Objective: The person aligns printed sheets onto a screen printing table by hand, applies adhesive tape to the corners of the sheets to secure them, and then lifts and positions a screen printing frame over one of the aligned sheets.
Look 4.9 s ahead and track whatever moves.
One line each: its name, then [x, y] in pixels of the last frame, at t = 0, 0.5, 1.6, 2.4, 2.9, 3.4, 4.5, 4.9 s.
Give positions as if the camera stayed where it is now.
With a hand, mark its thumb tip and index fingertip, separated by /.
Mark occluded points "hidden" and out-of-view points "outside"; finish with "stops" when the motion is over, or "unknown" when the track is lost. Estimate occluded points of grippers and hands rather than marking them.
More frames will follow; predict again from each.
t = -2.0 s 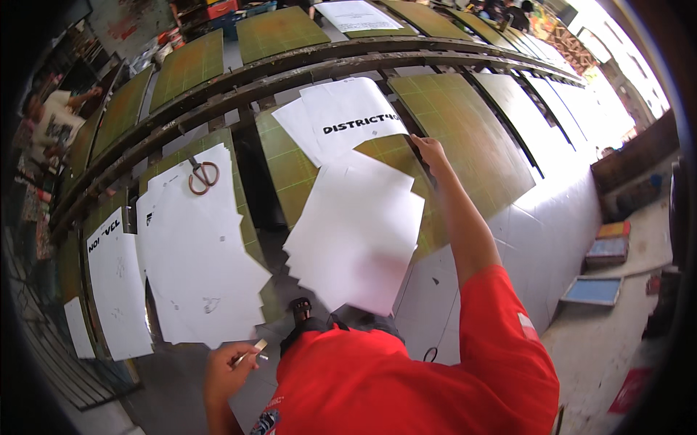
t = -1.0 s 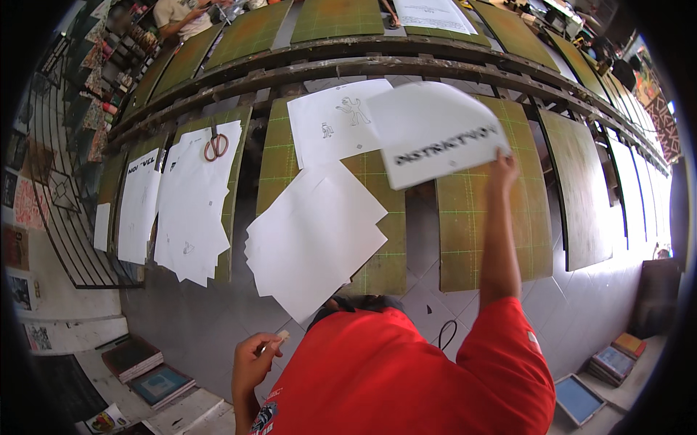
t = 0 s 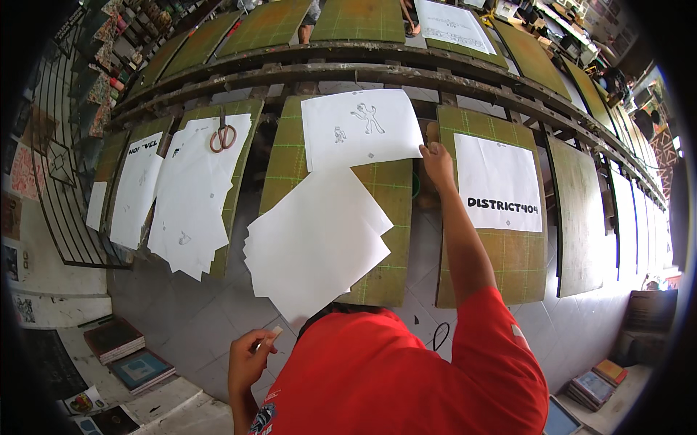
white sheet with two cartoon figures: [362, 128] [363, 130] [436, 172] [436, 172] [436, 172] [436, 172] hidden hidden
white sheet with one cartoon figure: hidden hidden [359, 127] [486, 171] [483, 186] stops
roll of clear yellowish tape: [270, 336] [268, 346] [266, 343] [268, 336] [267, 349] [215, 369] [131, 334] [115, 324]
left hand: [270, 340]/[273, 336] [267, 347]/[270, 344] [267, 345]/[269, 343] [268, 338]/[271, 335] [269, 350]/[271, 347] [226, 363]/[230, 359] [147, 345]/[149, 344] [125, 324]/[128, 323]
right hand: [423, 149]/[432, 146] [430, 137]/[436, 138] [416, 150]/[431, 151] [528, 204]/[530, 209] [504, 210]/[517, 206] [228, 364]/[224, 353] [147, 338]/[148, 336] [125, 317]/[126, 315]

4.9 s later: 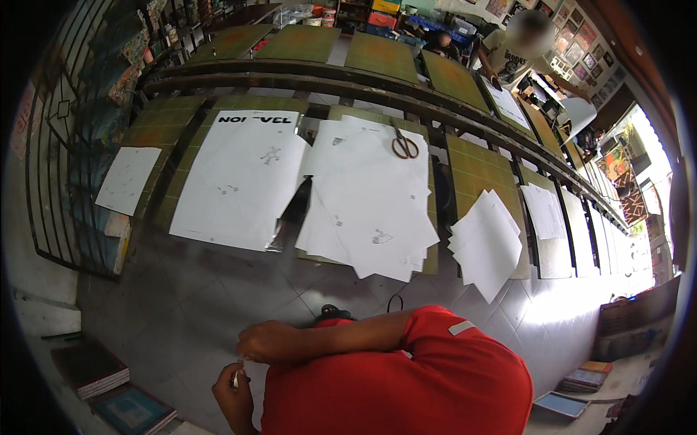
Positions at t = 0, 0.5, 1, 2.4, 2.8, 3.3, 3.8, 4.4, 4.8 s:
roll of clear yellowish tape: [236, 375] [96, 349] [32, 298] [129, 128] [179, 136] [207, 162] [194, 157] stops
small strip of clear tape: hidden hidden [43, 298] hidden [91, 204] [107, 216] [124, 197] [114, 192] [116, 199]
left hand: [241, 371]/[242, 368] [110, 351]/[108, 343] [44, 307]/[40, 301] [132, 136]/[137, 127] [179, 153]/[184, 143] [202, 176]/[207, 172] [140, 172]/[148, 184] [115, 192]/[114, 197] [114, 195]/[115, 199]
right hand: [252, 358]/[250, 354] [118, 339]/[108, 329] [49, 295]/[40, 289] [72, 186]/[68, 181] [92, 211]/[88, 204] [109, 223]/[105, 214] [125, 203]/[122, 197] [115, 197]/[111, 186] [118, 196]/[126, 196]

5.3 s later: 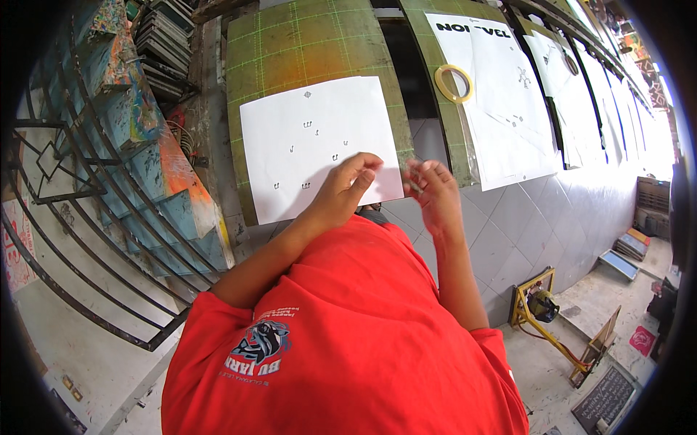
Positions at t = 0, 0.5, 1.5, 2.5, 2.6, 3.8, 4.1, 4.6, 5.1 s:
small strip of clear tape: [409, 170] [413, 136] [415, 123] hidden hidden hidden hidden [394, 122] [398, 124]
left hand: [382, 183]/[378, 167] [377, 212]/[377, 154] [372, 199]/[368, 166] [347, 184]/[354, 165] [347, 184]/[354, 165] [363, 195]/[358, 178] [385, 181]/[376, 139] [390, 157]/[382, 124] [390, 159]/[382, 129]
right hand: [423, 163]/[418, 165] [423, 131]/[410, 136] [425, 124]/[407, 131] [407, 120]/[400, 127] [406, 120]/[399, 127] [397, 118]/[391, 126] [396, 118]/[391, 126] [394, 118]/[391, 127] [424, 115]/[423, 118]

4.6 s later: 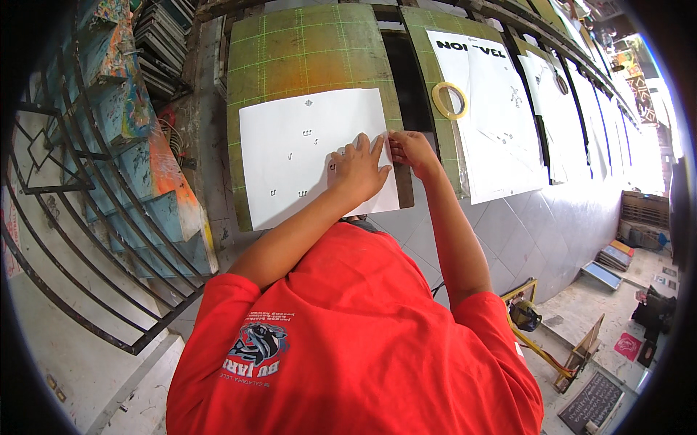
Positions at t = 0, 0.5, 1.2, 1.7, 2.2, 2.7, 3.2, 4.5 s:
roll of clear yellowish tape: [449, 100] [449, 100] [449, 100] [446, 100] [447, 103] [440, 115] [418, 126] [390, 190]
left hand: [385, 169]/[378, 137] [385, 171]/[377, 142] [397, 141]/[402, 117] [429, 110]/[432, 106] [446, 118]/[441, 110] [446, 128]/[435, 123] [421, 140]/[410, 135] [401, 200]/[390, 195]
right hand: [390, 131]/[387, 140] [419, 129]/[417, 133] [455, 125]/[465, 109] [462, 149]/[468, 139] [457, 125]/[459, 117] [448, 128]/[453, 116] [431, 139]/[440, 116] [421, 198]/[420, 189]

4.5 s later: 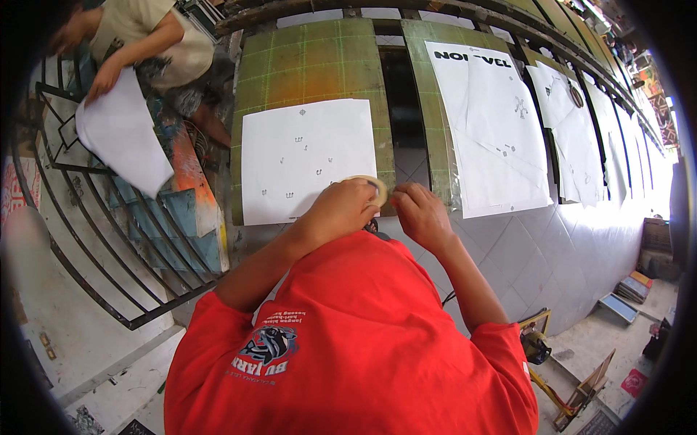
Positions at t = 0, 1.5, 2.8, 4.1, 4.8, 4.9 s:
roll of clear yellowish tape: [363, 194] [360, 200] [341, 213] [375, 293] [434, 127] [436, 120]
small strip of clear tape: hidden hidden [371, 216] hidden [532, 288] [515, 232]
left hand: [376, 205]/[368, 200] [366, 210]/[357, 206] [356, 216]/[345, 212] [381, 410]/[386, 398] [455, 103]/[459, 94] [456, 100]/[461, 93]
right hand: [401, 206]/[398, 196] [386, 209]/[382, 200] [383, 215]/[381, 200] [515, 433]/outside [529, 294]/[568, 309] [515, 238]/[539, 236]

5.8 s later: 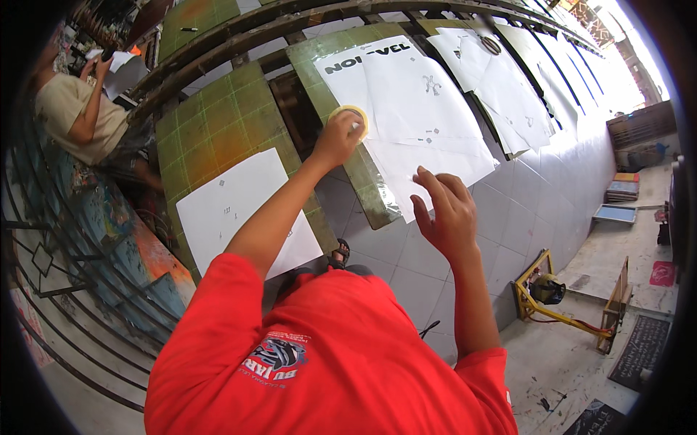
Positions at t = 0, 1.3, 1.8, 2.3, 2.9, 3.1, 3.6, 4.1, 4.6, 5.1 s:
small strip of clear tape: [413, 178] [174, 259] [186, 263] [193, 259] [202, 239] [209, 236] hidden hidden hidden hidden
left hand: [369, 130]/[364, 124] [174, 260]/[177, 262] [185, 265]/[188, 265] [192, 260]/[195, 261] [199, 241]/[202, 240] [205, 237]/[209, 236] [207, 233]/[212, 234] stops
right hand: [419, 197]/[420, 171] [246, 287]/[232, 265] [248, 294]/[237, 275] [244, 287]/[239, 279] [250, 273]/[249, 268] [251, 271]/[250, 266] [251, 275]/[249, 268] [249, 276]/[247, 271] [237, 279]/[238, 262] [218, 252]/[208, 231]

